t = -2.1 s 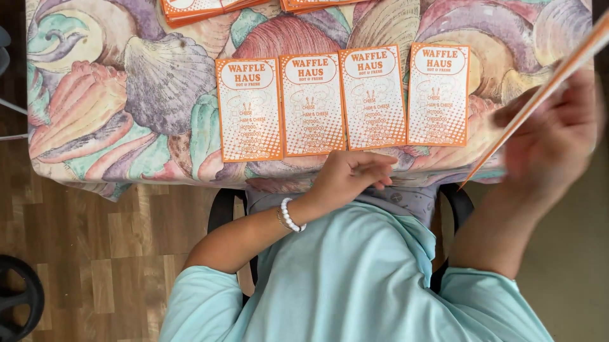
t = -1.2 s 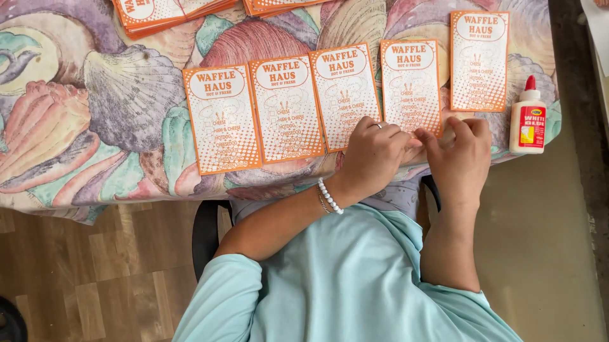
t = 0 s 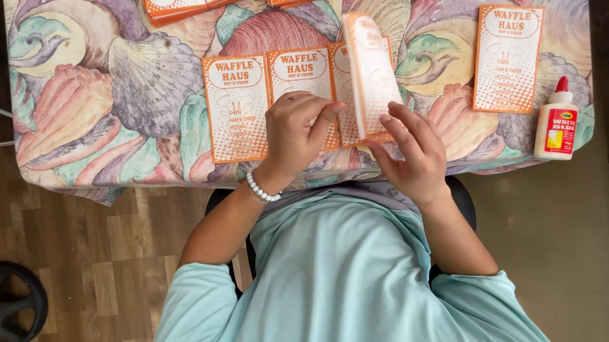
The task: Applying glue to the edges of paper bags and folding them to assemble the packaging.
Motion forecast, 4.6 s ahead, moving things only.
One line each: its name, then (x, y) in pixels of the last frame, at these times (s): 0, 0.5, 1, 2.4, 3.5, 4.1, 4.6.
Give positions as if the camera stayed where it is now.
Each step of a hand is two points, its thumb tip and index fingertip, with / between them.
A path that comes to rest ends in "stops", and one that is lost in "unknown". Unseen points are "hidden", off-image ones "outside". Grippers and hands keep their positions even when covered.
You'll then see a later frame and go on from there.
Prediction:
orange and white Waffle Haus paper bag: (373, 78) (367, 84) (401, 82) (383, 86) (367, 76) (365, 83) (369, 90)
white glue bottle with red nozzle: (557, 125) (557, 125) (557, 125) (514, 137) (360, 119) (390, 118) (455, 117)
left hand: (341, 102)/(335, 117) (344, 143)/(331, 143) (348, 156)/(351, 146) (348, 161)/(345, 150) (343, 158)/(348, 149) stops
right hand: (368, 137)/(383, 116) (373, 133)/(363, 131) (463, 111)/(487, 97) (607, 150)/(582, 121) (384, 121)/(405, 102) (424, 115)/(446, 97) (494, 112)/(519, 103)

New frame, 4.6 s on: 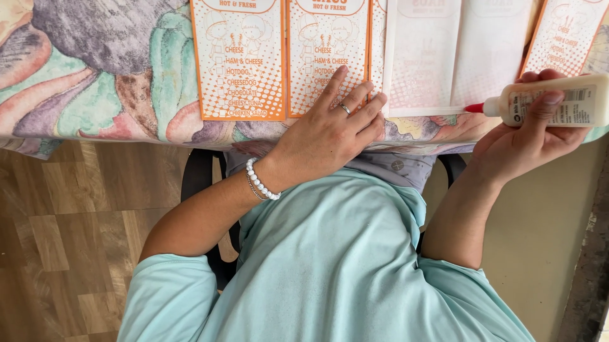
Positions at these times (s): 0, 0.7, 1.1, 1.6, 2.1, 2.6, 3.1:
orange and white Waffle Haus paper bag: (455, 49) (454, 53) (452, 51) (445, 20) outside (410, 11) (402, 46)
white glue bottle with red nozzle: (550, 103) (584, 109) (533, 98) (455, 70) (462, 28) outside outside
left hand: (371, 128)/(372, 120) (369, 126)/(372, 119) (382, 126)/(368, 119) (381, 127)/(373, 111) (373, 120)/(374, 107) (371, 116)/(373, 107) (368, 114)/(370, 109)
right hand: (554, 95)/(587, 88) outside (542, 92)/(551, 83) (459, 65)/(474, 47) (462, 27)/(485, 13) outside outside

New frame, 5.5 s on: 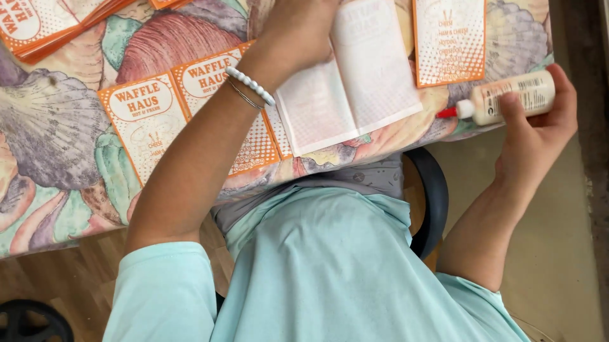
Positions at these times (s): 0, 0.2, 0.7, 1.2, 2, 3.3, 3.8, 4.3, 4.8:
orange and white Waffle Haus paper bag: (347, 81) (342, 84) (394, 225) (308, 248) (346, 180) (329, 183) (330, 165) (322, 183) (300, 194)
white glue bottle with red nozzle: (509, 99) (489, 100) (478, 133) stops
left hand: (319, 43)/(333, 11) (312, 42)/(330, 16) (291, 187)/(326, 194) (257, 259)/(283, 272) (294, 187)/(298, 181) (278, 172)/(276, 170) (244, 173)/(251, 177) (290, 173)/(287, 169) (284, 179)/(287, 174)
right hand: (508, 94)/(546, 69) (489, 93)/(522, 69) (535, 98)/(507, 82) (364, 209)/(352, 198) (373, 161)/(428, 100) (365, 141)/(407, 105) (367, 131)/(400, 98) (360, 148)/(394, 117) (309, 189)/(315, 157)

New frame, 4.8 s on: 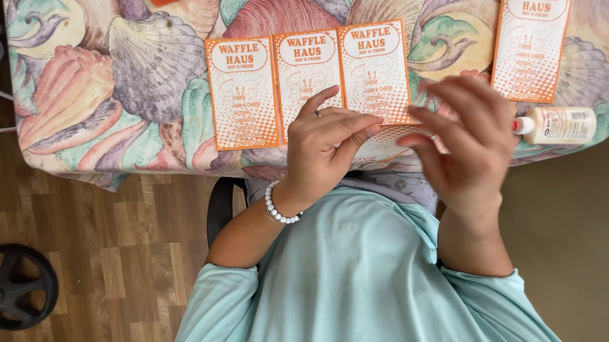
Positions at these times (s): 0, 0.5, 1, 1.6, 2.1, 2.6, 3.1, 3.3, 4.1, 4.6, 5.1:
orange and white Waffle Haus paper bag: (385, 144) (379, 139) (385, 143) (384, 144) (391, 155) (385, 153) (389, 162) (379, 158) (398, 154) (386, 155) (408, 150)
left hand: (375, 127)/(379, 124) (350, 120)/(354, 116) (354, 127)/(357, 122) (346, 123)/(354, 121) (388, 135)/(381, 137) (383, 147)/(380, 126) (313, 126)/(306, 132) (338, 154)/(306, 157) (387, 166)/(373, 131) (376, 139)/(349, 138) (416, 138)/(401, 126)
right hand: (404, 134)/(413, 109) (502, 119)/(484, 93) (432, 118)/(438, 114) (438, 115)/(439, 115) (419, 128)/(420, 131) (395, 136)/(396, 137) (424, 139)/(428, 144) (412, 141)/(416, 145) (435, 136)/(436, 141) (423, 132)/(427, 135) (425, 123)/(423, 123)

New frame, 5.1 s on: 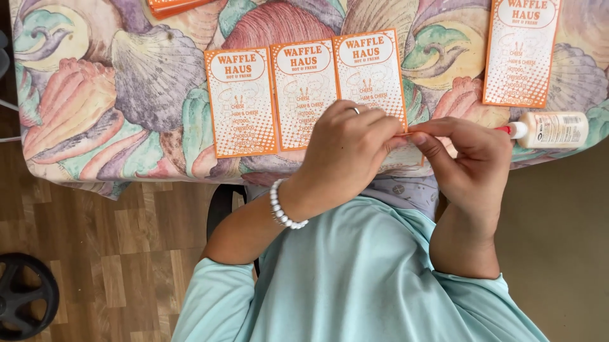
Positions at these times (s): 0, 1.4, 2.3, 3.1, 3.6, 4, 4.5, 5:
orange and white Waffle Haus paper bag: (402, 155) (418, 130) (416, 135) (381, 141) (370, 125) (377, 122) (356, 130) (339, 114)
left hand: (408, 144)/(393, 132) (346, 108)/(344, 100) (345, 110)/(342, 110) (355, 121)/(353, 121) (310, 106)/(307, 109) (304, 106)/(301, 105) (309, 110)/(308, 113) (277, 102)/(275, 106)
right hand: (418, 129)/(416, 129) (502, 110)/(557, 85) (497, 107)/(557, 78) (396, 107)/(406, 115) (478, 101)/(508, 35) (477, 73)/(503, 55) (399, 92)/(387, 102) (480, 71)/(467, 66)

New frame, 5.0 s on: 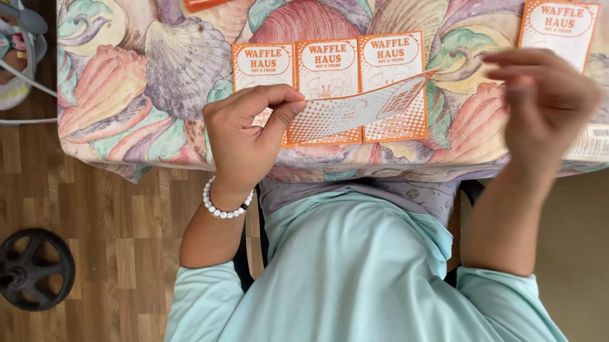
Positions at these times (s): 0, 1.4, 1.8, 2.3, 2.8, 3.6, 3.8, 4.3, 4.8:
orange and white Waffle Haus paper bag: (360, 112) (504, 69) (549, 59) (539, 66) stops
orange and white Waffle Haus paper bag: (393, 76) (393, 76) (395, 82) (403, 83) (422, 83) (417, 82) stops
white glue bottle with red nozzle: (590, 143) (590, 143) (590, 143) (590, 143) (596, 134) (475, 107) (466, 101) (504, 81) hidden
left hand: (300, 97)/(298, 100) (398, 118)/(391, 119) (411, 149)/(409, 126) (414, 128)/(411, 137) (422, 132)/(422, 135) (375, 160)/(360, 113) (368, 169)/(370, 131) (363, 180)/(360, 139) (359, 179)/(366, 135)
right hand: (505, 78)/(492, 73) (547, 59)/(564, 29) (585, 65)/(606, 34) (582, 138)/(604, 103) (567, 157)/(577, 135) (455, 128)/(472, 112) (458, 125)/(478, 126) (543, 108)/(563, 98) unknown

